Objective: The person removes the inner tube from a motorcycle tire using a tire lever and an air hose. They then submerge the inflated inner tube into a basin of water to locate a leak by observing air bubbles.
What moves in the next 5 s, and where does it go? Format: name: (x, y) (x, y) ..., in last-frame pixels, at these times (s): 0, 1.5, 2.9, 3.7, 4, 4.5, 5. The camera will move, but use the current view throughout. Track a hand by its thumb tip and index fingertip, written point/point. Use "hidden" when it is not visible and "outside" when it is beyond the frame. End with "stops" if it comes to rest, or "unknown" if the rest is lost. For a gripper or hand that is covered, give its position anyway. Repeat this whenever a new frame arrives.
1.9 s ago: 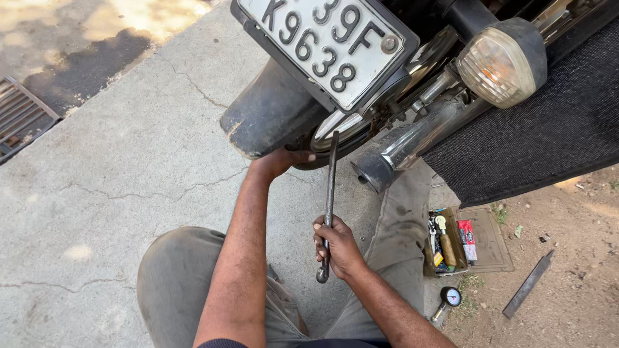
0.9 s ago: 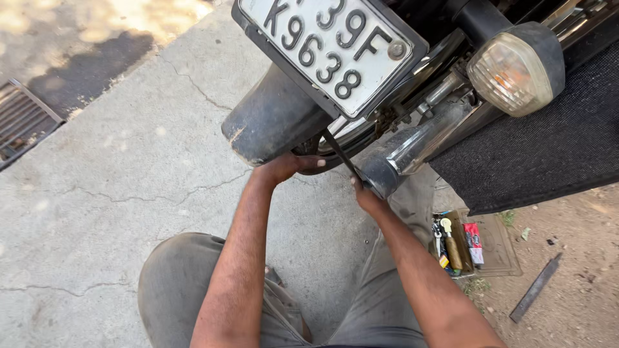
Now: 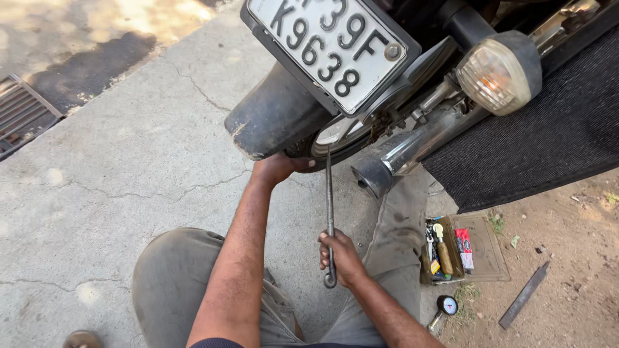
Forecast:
metal tire lever: (330, 208) (311, 191) (326, 200) (346, 232) (384, 222) hidden hidden
motorcycle rear wheel with tire: (329, 145) (312, 145) (328, 146) (314, 143) (308, 142) (294, 152) (286, 158)
left hand: (313, 167)/(298, 140) (300, 164)/(280, 152) (306, 158)/(292, 134) (306, 163)/(282, 142) (304, 167)/(280, 148) (298, 171)/(269, 152) (299, 158)/(282, 181)
right hand: (323, 235)/(321, 240) (300, 212)/(304, 221) (323, 219)/(319, 222) (340, 206)/(347, 211) (357, 224)/(364, 219) (322, 169)/(312, 157) (315, 173)/(313, 167)

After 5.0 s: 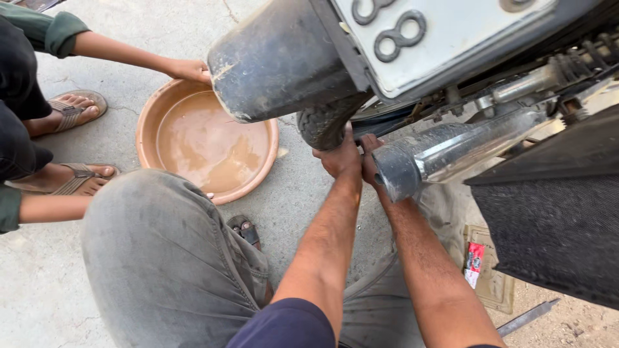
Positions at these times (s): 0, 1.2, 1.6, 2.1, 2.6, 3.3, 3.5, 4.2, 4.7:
black rubber inner tube: hidden hidden (391, 129) (373, 158) (389, 135) (402, 155) (409, 171) (431, 148) (459, 170)
motorcycle rear wheel with tire: (334, 121) (350, 136) (361, 135) (360, 131) (359, 126) (364, 132) (381, 131) (382, 120) (389, 127)
left hand: (351, 127)/(320, 146) (356, 152)/(320, 147) (352, 153)/(335, 125) (346, 149)/(338, 124) (352, 150)/(336, 111) (359, 149)/(352, 120) (365, 147)/(356, 115) (361, 150)/(337, 110) (359, 154)/(347, 127)
right hand: (363, 151)/(363, 142) (383, 184)/(394, 171) (393, 142)/(416, 118) (394, 183)/(401, 174) (355, 192)/(385, 168) (379, 176)/(386, 167) (376, 224)/(382, 215) (352, 227)/(364, 207) (359, 193)/(388, 179)

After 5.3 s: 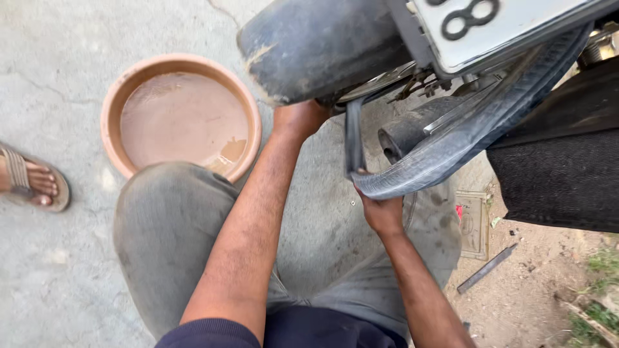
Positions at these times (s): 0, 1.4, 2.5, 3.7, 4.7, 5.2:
black rubber inner tube: (435, 159) (391, 174) (395, 207) (394, 197) (411, 249) (396, 193)
motorcycle rear wheel with tire: (358, 95) (310, 99) (322, 109) (315, 110) (332, 74) (345, 98)
left hand: (334, 91)/(324, 78) (312, 120)/(298, 116) (330, 106)/(320, 103) (326, 110)/(317, 112) (324, 106)/(273, 85) (317, 158)/(299, 140)
right hand: (357, 179)/(365, 166) (340, 111)/(335, 91) (347, 115)/(349, 105) (340, 116)/(346, 105) (360, 189)/(345, 205) (377, 215)/(361, 199)

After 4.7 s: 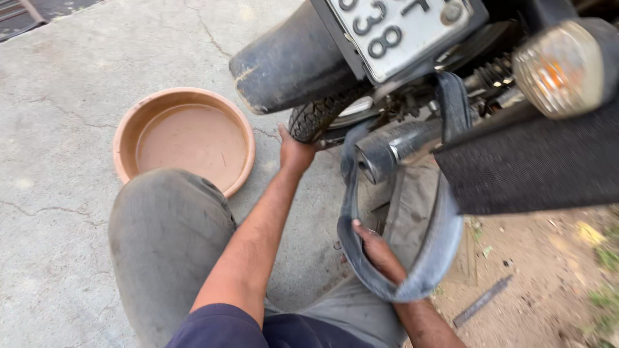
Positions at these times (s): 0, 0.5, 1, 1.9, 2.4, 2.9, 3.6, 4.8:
black rubber inner tube: (406, 285) (386, 226) (381, 265) (337, 146) (378, 99) (322, 142) (340, 172) (323, 196)
motorcycle rear wheel with tire: (329, 116) (338, 138) (332, 137) (321, 133) stops
left hand: (321, 144)/(276, 125) (311, 192)/(296, 175) (319, 154)/(287, 114) (309, 184)/(295, 153) (392, 121)/(374, 91) (309, 169)/(289, 138) (341, 199)/(332, 178) (314, 240)/(308, 226)
right hand: (355, 223)/(341, 239) (367, 247)/(353, 231) (360, 311)/(356, 304) (367, 136)/(364, 125) (292, 201)/(295, 182) (288, 231)/(291, 211) (296, 231)/(300, 207) outside/(233, 298)

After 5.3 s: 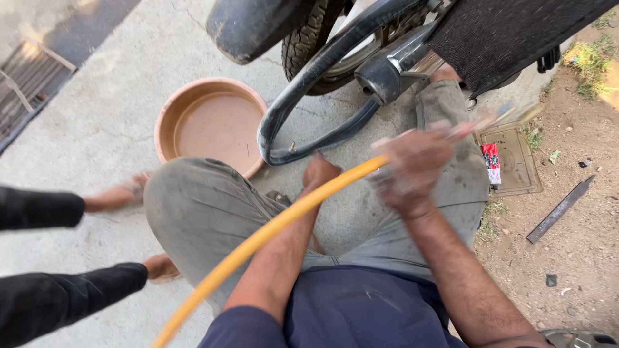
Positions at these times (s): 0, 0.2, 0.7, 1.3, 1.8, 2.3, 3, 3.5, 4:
black rubber inner tube: (276, 121) (278, 119) (275, 119) (296, 114) (303, 114) (289, 104) (323, 77) stops
yellow air hose with nozzle: (314, 200) (375, 186) (343, 193) (233, 82) (327, 141) (314, 133) (337, 208) (540, 146) (528, 132)
left hand: (337, 167)/(317, 154) (319, 158)/(291, 138) (314, 141)/(302, 137) (347, 150)/(333, 147) (334, 137)/(322, 143) (328, 141)/(308, 141) (335, 119)/(325, 96) (328, 125)/(321, 104) (340, 127)/(321, 117)
right hand: (369, 167)/(381, 145) (443, 133)/(462, 119) (368, 120)/(383, 138) (310, 50)/(313, 67) (343, 45)/(348, 67) (329, 47)/(333, 66) (380, 135)/(376, 141) (503, 106)/(467, 122) (479, 93)/(443, 115)

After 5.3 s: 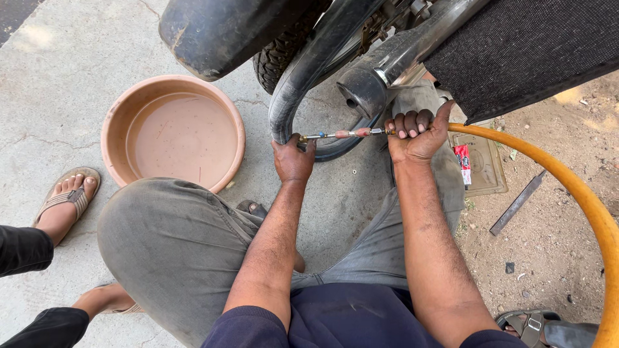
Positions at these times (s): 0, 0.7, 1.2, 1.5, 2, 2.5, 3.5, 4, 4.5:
black rubber inner tube: (293, 92) (292, 93) (291, 93) (291, 95) (291, 95) (293, 93) (276, 96) (322, 119) (333, 122)
yellow air hose with nozzle: (527, 150) (527, 147) (528, 151) (529, 149) (526, 151) (532, 157) (247, 269) (140, 243) hidden
left hand: (312, 143)/(298, 137) (312, 145)/(298, 139) (311, 144)/(296, 138) (311, 143)/(296, 139) (310, 145)/(296, 140) (320, 146)/(296, 138) (286, 248)/(262, 220) (321, 159)/(295, 90) (331, 117)/(354, 48)
right hand: (458, 105)/(425, 130) (456, 104)/(424, 130) (455, 106)/(423, 132) (455, 105)/(423, 131) (454, 108)/(422, 134) (456, 111)/(426, 135) (354, 107)/(350, 112) (349, 101)/(350, 105) (346, 107)/(349, 110)

